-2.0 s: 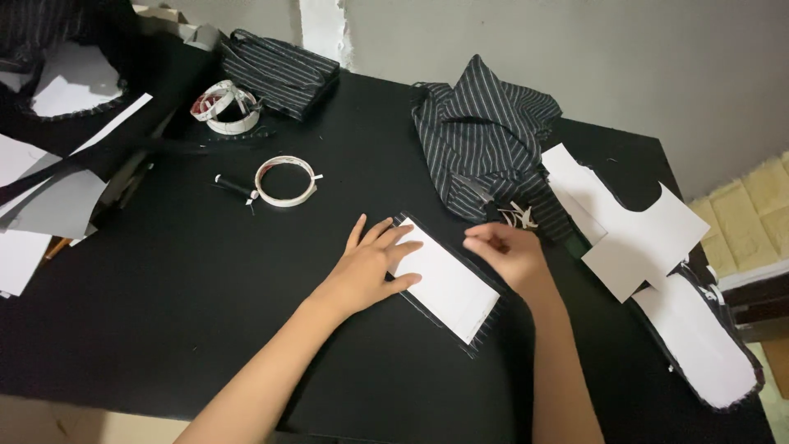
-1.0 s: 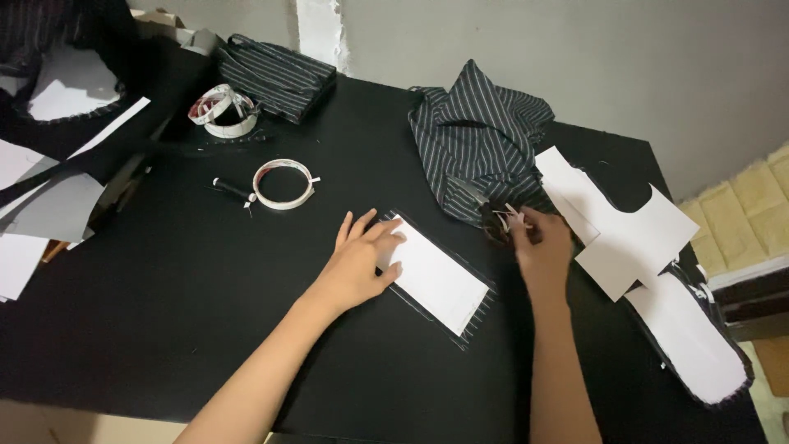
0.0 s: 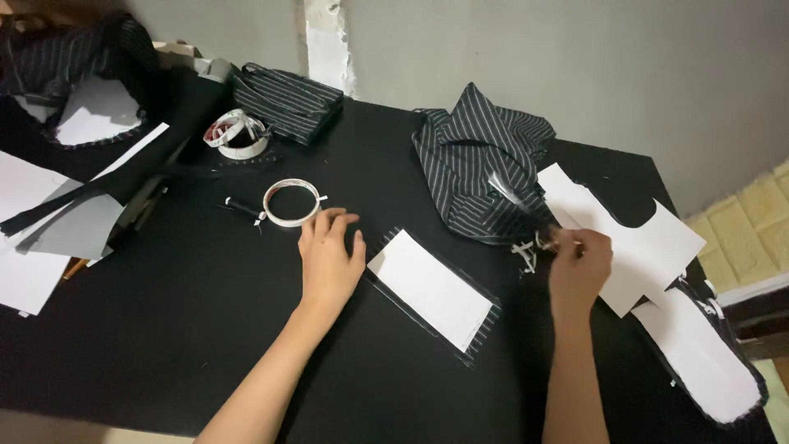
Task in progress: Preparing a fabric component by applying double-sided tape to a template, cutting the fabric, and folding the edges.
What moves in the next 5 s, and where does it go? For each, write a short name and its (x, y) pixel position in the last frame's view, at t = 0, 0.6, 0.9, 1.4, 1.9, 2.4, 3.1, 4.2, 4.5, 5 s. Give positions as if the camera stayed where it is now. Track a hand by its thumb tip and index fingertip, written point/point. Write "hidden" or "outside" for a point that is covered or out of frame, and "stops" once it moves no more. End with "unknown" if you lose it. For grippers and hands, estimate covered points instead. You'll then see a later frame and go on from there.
white rectangular paper template: (432, 290) (432, 290) (436, 293) (354, 182) (311, 170) stops
rectangular pinstriped fabric piece: (432, 295) (432, 295) (432, 295) (432, 295) (432, 295) (419, 283) (344, 322) (355, 308) stops
scissors with black and orange handles: (528, 211) (587, 201) (572, 197) (577, 188) (577, 189) (477, 231) (499, 331) (471, 362) stops
left hand: (356, 235)/(358, 221) (369, 249)/(365, 243) (396, 268)/(379, 259) (300, 201)/(298, 206) (394, 251)/(363, 245) (388, 256)/(381, 235) (392, 384)/(423, 336) (422, 319)/(412, 327) stops
right hand: (570, 231)/(566, 234) (602, 240)/(578, 236) (591, 227)/(570, 237) (567, 224)/(568, 226) (570, 224)/(578, 211) (445, 251)/(462, 233) (522, 332)/(488, 390) (465, 369)/(481, 408) (459, 365)/(482, 398) (457, 368)/(482, 402)

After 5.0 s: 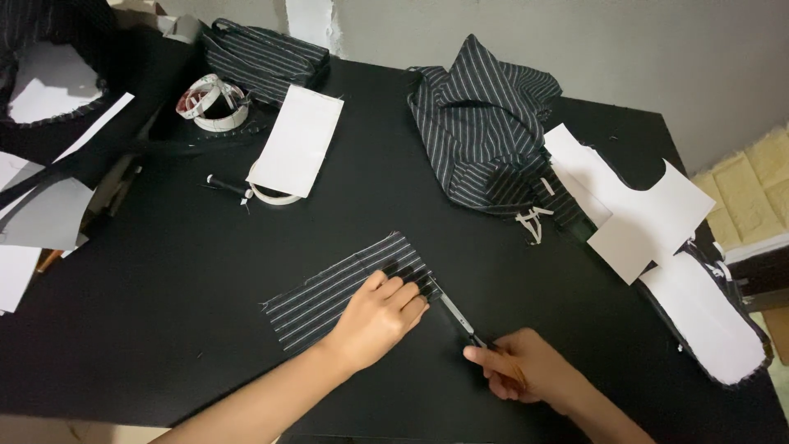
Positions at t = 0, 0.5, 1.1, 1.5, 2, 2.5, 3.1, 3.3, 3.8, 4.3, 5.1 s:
scissors with black and orange handles: (475, 335) (474, 337) (475, 334) (492, 350) (470, 328) (465, 323) (464, 326) (468, 327) (490, 345) (480, 343) (458, 312)
right hand: (462, 346)/(489, 379) (470, 346)/(487, 380) (470, 336)/(486, 376) (494, 352)/(506, 396) (462, 334)/(484, 371) (456, 333)/(477, 367) (453, 344)/(481, 373) (462, 332)/(479, 370) (494, 348)/(511, 395) (481, 351)/(494, 392) (452, 321)/(472, 356)

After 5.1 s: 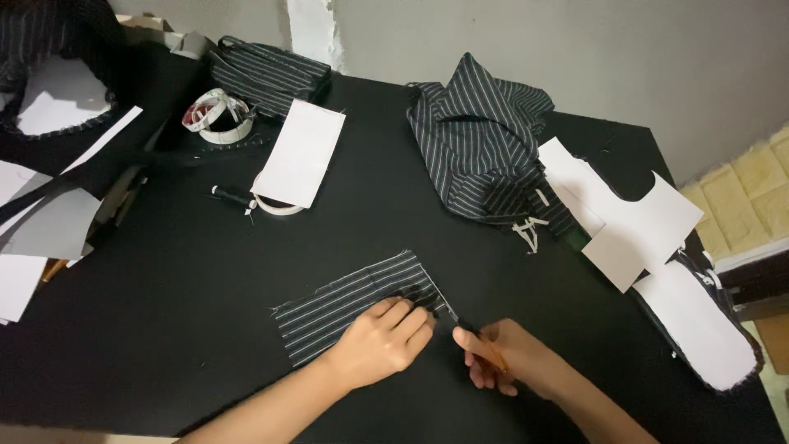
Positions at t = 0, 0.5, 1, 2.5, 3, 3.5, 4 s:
scissors with black and orange handles: (457, 321) (456, 323) (456, 316) (443, 304) (443, 306) (441, 311) (440, 313)
left hand: (424, 316)/(424, 325) (417, 314)/(420, 325) (414, 317)/(419, 322) (422, 314)/(420, 320) (402, 288)/(402, 284) (391, 260)/(384, 218) (393, 270)/(399, 269)
right hand: (452, 330)/(471, 364) (445, 337)/(472, 365) (458, 323)/(469, 363) (433, 313)/(451, 347) (433, 321)/(452, 347) (432, 338)/(455, 352) (427, 348)/(479, 345)

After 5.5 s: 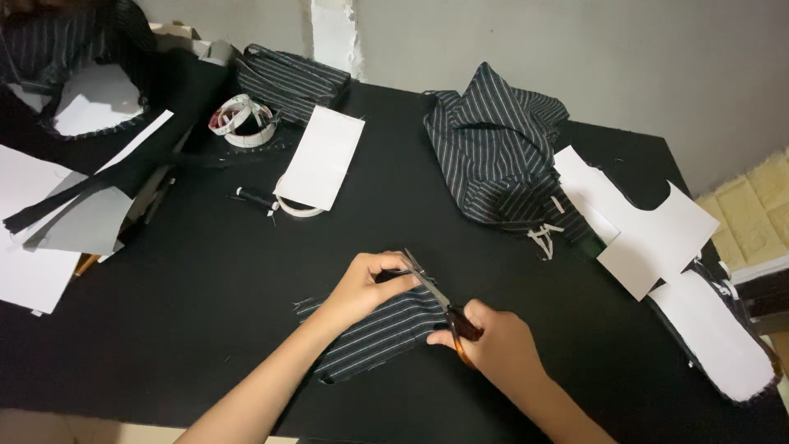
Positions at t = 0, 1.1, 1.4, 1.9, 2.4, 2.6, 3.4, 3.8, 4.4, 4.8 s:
white rectangular paper template: (320, 158) (320, 158) (320, 158) (320, 158) (320, 158) (320, 158) (320, 137) (426, 228) (420, 276) (421, 285)
rectangular pinstriped fabric piece: (376, 322) (380, 314) (380, 314) (383, 310) (391, 316) (389, 290) (389, 290) (390, 294) (423, 292) (423, 292)
scissors with black and orange handles: (448, 307) (552, 249) (660, 262) (503, 215) (466, 206) (467, 208) (458, 214) stops
left hand: (421, 280)/(427, 285) (400, 259)/(400, 227) (400, 254)/(403, 225) (383, 373)/(379, 330) (379, 362)/(368, 349) (362, 274)/(356, 276) (306, 128)/(299, 122) (393, 270)/(378, 255) (398, 293)/(370, 244) (397, 299)/(353, 236)
right hand: (428, 343)/(482, 337) (595, 250)/(524, 285) (714, 286)/(646, 284) (502, 243)/(505, 261) (477, 222)/(483, 225) (478, 226)/(484, 227) (468, 217)/(469, 210) (447, 238)/(443, 235) (435, 260)/(437, 272) (435, 273)/(450, 285)

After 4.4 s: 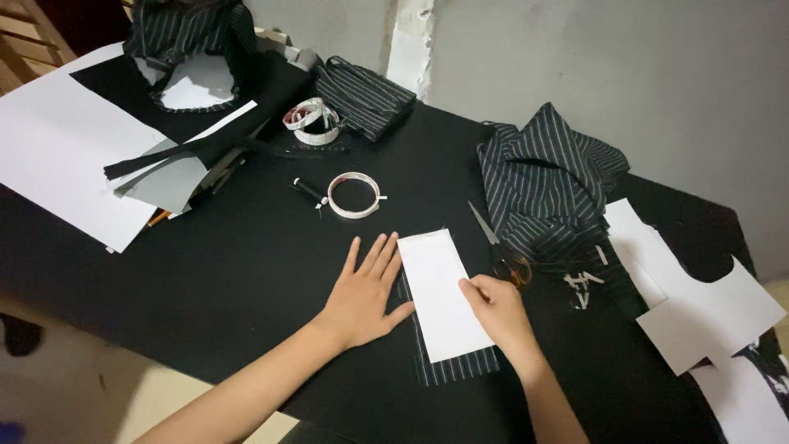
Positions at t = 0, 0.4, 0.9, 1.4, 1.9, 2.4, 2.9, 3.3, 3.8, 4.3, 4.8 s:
white rectangular paper template: (444, 296) (443, 304) (443, 309) (443, 308) (441, 309) (437, 307) (432, 306) (412, 294) (398, 276) stops
rectangular pinstriped fabric piece: (445, 308) (445, 308) (445, 308) (445, 308) (441, 311) (435, 309) (432, 307) (412, 296) (400, 276) stops
scissors with black and orange handles: (497, 245) (497, 245) (497, 245) (497, 245) (497, 245) (497, 245) (497, 245) (497, 246) (545, 265) (503, 355) (480, 309)
left hand: (419, 305)/(402, 253) (417, 310)/(388, 242) (415, 311)/(388, 243) (414, 314)/(390, 242) (434, 330)/(442, 296) (433, 327)/(441, 293) (417, 321)/(439, 293) (452, 305)/(459, 282) (450, 290)/(454, 287) (461, 321)/(453, 287) (451, 291)/(452, 284)
right hand: (462, 283)/(462, 296) (459, 295)/(472, 311) (458, 300)/(471, 316) (454, 300)/(474, 299) (452, 299)/(471, 306) (444, 274)/(439, 258) (494, 275)/(493, 271) (509, 277)/(524, 274) (547, 300)/(544, 321) (510, 359)/(512, 422) (483, 315)/(483, 364)

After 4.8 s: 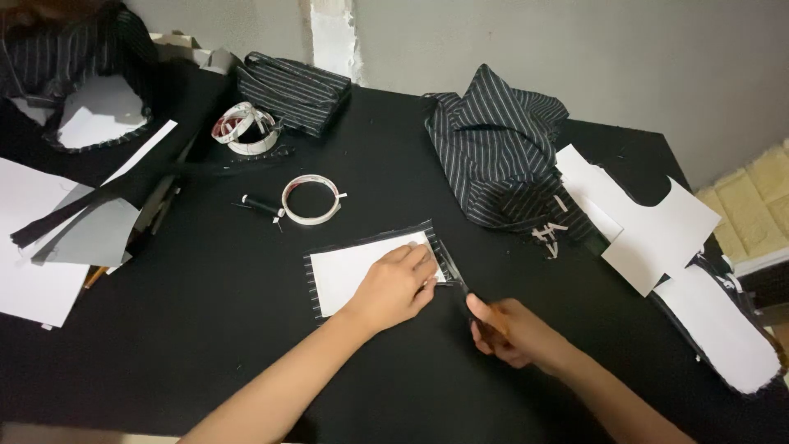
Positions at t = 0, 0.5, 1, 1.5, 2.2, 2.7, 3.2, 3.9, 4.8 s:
scissors with black and orange handles: (464, 287) (452, 274) (452, 274) (454, 277) (459, 280) (467, 278) (457, 270) (466, 266) (467, 271)
left hand: (432, 278)/(432, 271) (430, 274)/(424, 273) (444, 287)/(430, 264) (411, 268)/(424, 256) (412, 240)/(421, 213) (412, 236)/(420, 217) (414, 235)/(425, 232) (419, 231)/(423, 234) (413, 238)/(422, 246)
right hand: (468, 294)/(478, 340) (448, 290)/(472, 323) (450, 283)/(474, 313) (449, 295)/(474, 322) (453, 315)/(500, 316) (448, 311)/(491, 311) (443, 307)/(487, 298) (458, 300)/(499, 289) (464, 302)/(501, 298)

